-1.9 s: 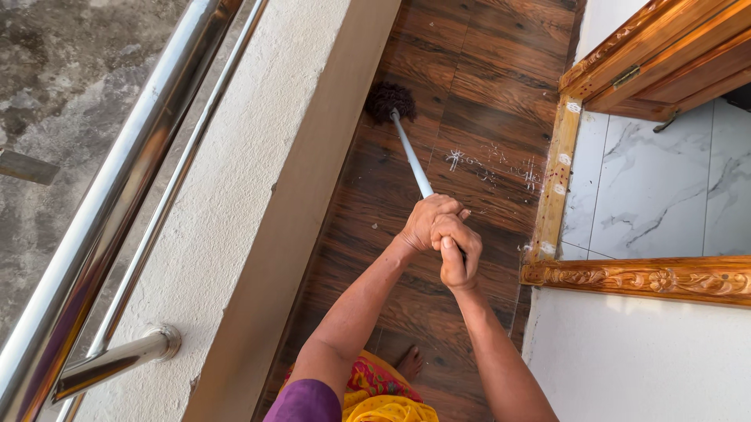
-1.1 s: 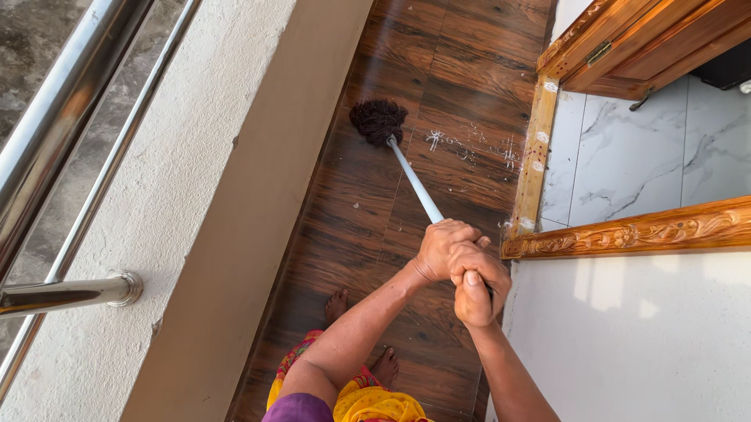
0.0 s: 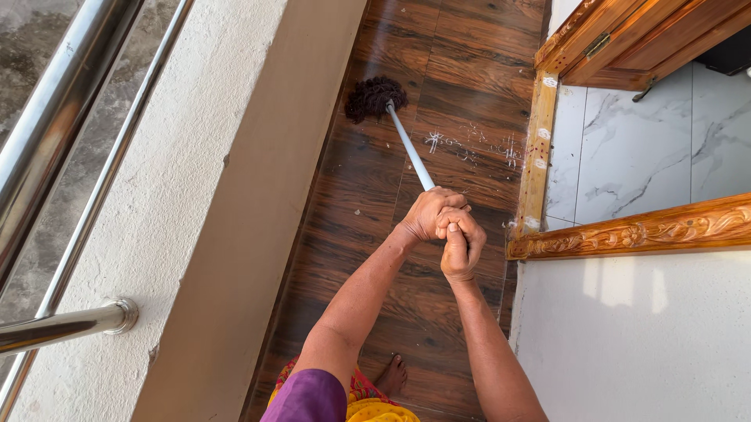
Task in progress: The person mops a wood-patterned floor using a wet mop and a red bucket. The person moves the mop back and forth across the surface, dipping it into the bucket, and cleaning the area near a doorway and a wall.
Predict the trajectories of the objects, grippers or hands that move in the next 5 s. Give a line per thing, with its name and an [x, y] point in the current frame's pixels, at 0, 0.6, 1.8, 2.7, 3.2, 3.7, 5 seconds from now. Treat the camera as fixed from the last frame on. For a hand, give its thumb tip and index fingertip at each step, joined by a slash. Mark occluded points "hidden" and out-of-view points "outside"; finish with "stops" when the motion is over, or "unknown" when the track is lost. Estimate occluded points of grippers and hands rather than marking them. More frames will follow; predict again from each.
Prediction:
string mop with pale blue handle: [413, 156] [413, 179] [412, 125] [374, 172] [392, 211] [385, 167] [421, 146]
left hand: [470, 215]/[457, 213] [499, 262]/[491, 242] [503, 189]/[490, 167] [447, 226]/[438, 221] [481, 273]/[468, 262] [434, 226]/[426, 226] [473, 223]/[471, 215]
right hand: [455, 226]/[444, 230] [514, 272]/[494, 272] [521, 178]/[501, 181] [434, 246]/[423, 251] [468, 296]/[453, 300] [406, 256]/[403, 260] [485, 218]/[465, 215]

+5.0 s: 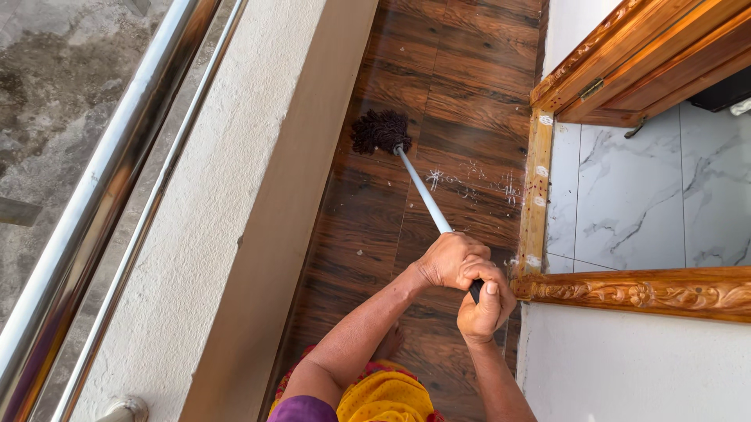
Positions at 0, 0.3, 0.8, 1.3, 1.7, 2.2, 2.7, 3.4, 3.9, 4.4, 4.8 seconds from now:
string mop with pale blue handle: [425, 195] [429, 141] [448, 120] [437, 102] [419, 108] [413, 17] [401, 28] outside outside outside outside
left hand: [477, 270]/[475, 261] [473, 210]/[463, 203] [504, 183]/[484, 186] [475, 175]/[473, 169] [454, 200]/[458, 188] [451, 96]/[441, 88] [432, 122]/[429, 113] [436, 8]/[422, 5] outside outside outside
right hand: [492, 276]/[471, 271] [463, 205]/[450, 216] [516, 184]/[493, 190] [487, 162]/[470, 168] [466, 178]/[450, 188] [447, 59]/[437, 73] [423, 80]/[414, 94] outside/[416, 2] outside outside outside

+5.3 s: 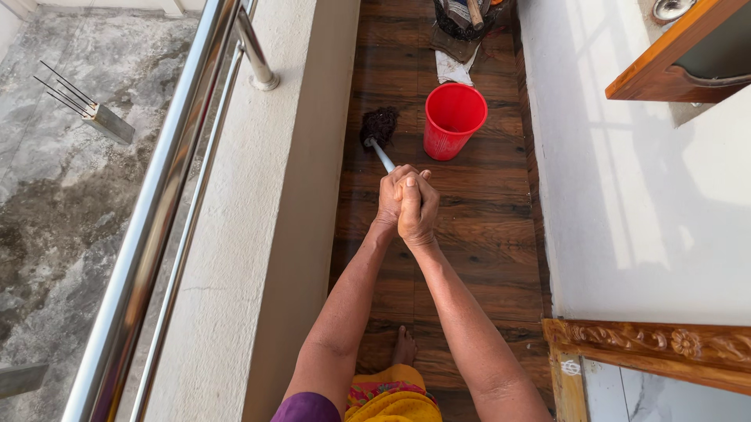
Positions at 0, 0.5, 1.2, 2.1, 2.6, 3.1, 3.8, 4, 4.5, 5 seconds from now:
string mop with pale blue handle: [386, 162] [380, 114] [380, 49] [389, 17] [402, 17] [442, 32] [415, 7] [418, 13] [426, 36] [415, 34]
left hand: [429, 175]/[418, 187] [417, 116]/[406, 133] [410, 66]/[397, 82] [380, 37]/[392, 44] [422, 35]/[420, 47] [485, 48]/[467, 58] [404, 20]/[402, 34] [406, 31]/[403, 44] [464, 80]/[447, 92] [444, 76]/[431, 86]
right hand: [412, 178]/[403, 198] [404, 105]/[398, 131] [396, 52]/[389, 75] outside/[358, 10] outside/[417, 26] outside/[490, 17] outside outside/[389, 10] [450, 55]/[444, 71] [429, 57]/[427, 74]

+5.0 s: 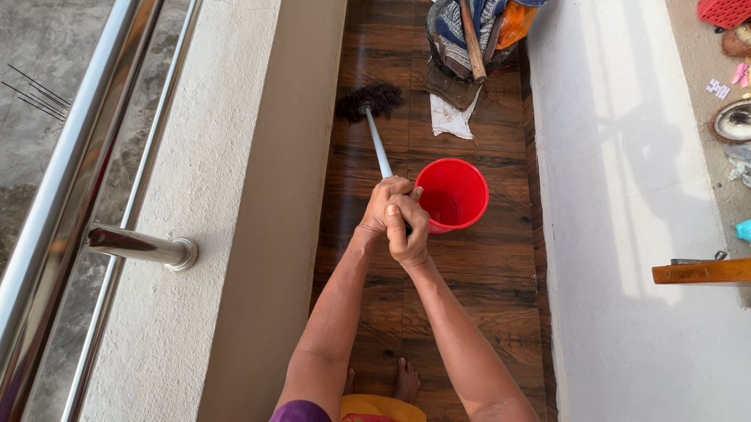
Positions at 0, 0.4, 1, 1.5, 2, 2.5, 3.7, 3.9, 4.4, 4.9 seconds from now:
string mop with pale blue handle: [380, 150] [377, 191] [375, 153] [363, 198] [376, 193] [376, 217] [443, 235] [446, 267] [428, 230] [425, 269]
left hand: [422, 192]/[405, 203] [439, 245]/[417, 256] [436, 207]/[423, 214] [432, 247]/[419, 251] [456, 239]/[441, 239] [451, 262]/[437, 262] [523, 307]/[504, 300] [549, 341]/[529, 335] [500, 296]/[484, 296] [497, 335]/[482, 328]
right hand: [395, 207]/[392, 222] [416, 266]/[410, 284] [424, 216]/[415, 232] [415, 270]/[409, 284] [446, 250]/[438, 268] [433, 287]/[426, 299] [529, 330]/[513, 343] [581, 370]/[553, 380] [504, 312]/[491, 324] [498, 361]/[487, 372]

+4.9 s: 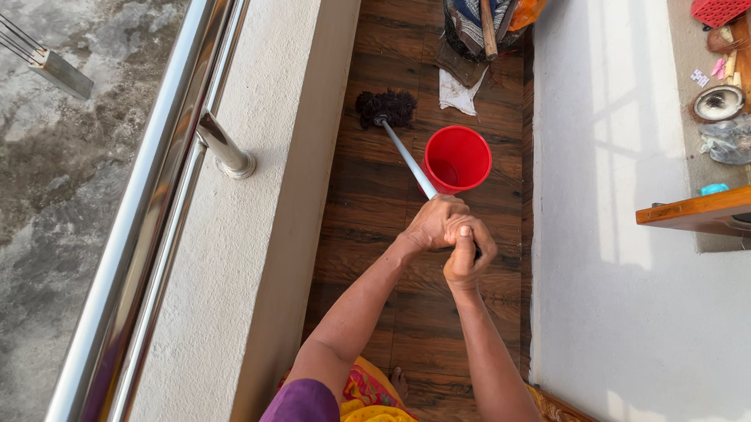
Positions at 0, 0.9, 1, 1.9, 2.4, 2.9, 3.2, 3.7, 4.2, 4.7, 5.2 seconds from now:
string mop with pale blue handle: [411, 163] [407, 193] [402, 182] [396, 218] [415, 278] [396, 308] [386, 325] outside outside outside outside
left hand: [467, 234]/[455, 227] [475, 254]/[460, 249] [463, 244]/[450, 240] [470, 267]/[455, 262] [511, 321]/[496, 318] [490, 337]/[473, 329] [468, 366]/[456, 358] outside outside outside outside
right hand: [465, 227]/[455, 240] [484, 260]/[474, 273] [470, 246]/[461, 259] [478, 281]/[470, 295] [538, 361]/[521, 374] [505, 390]/[491, 397] outside outside outside outside outside

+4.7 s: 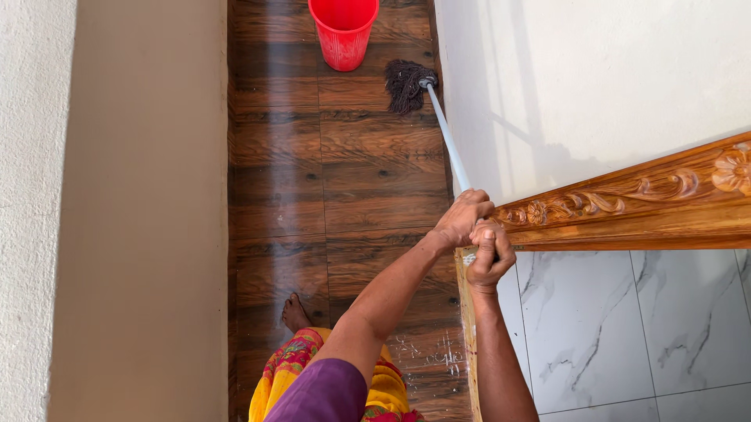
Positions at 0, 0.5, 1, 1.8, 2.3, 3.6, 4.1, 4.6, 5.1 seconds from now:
string mop with pale blue handle: [453, 152] [461, 209] [466, 183] [492, 218] [388, 195] [315, 194] [314, 182] [334, 232] [317, 194]
left hand: [494, 235]/[488, 225] [518, 318]/[521, 306] [523, 253]/[510, 241] [545, 259]/[543, 259] [458, 229]/[459, 227] [405, 224]/[394, 210] [394, 216]/[382, 210] [431, 262]/[419, 248] [405, 228]/[391, 220]
right hand: [493, 233]/[481, 241] [546, 332]/[534, 334] [536, 262]/[524, 272] [708, 319]/[667, 337] [571, 261]/[557, 275] [408, 245]/[413, 258] [373, 223]/[378, 229] [429, 292]/[416, 289] [402, 239]/[393, 250]

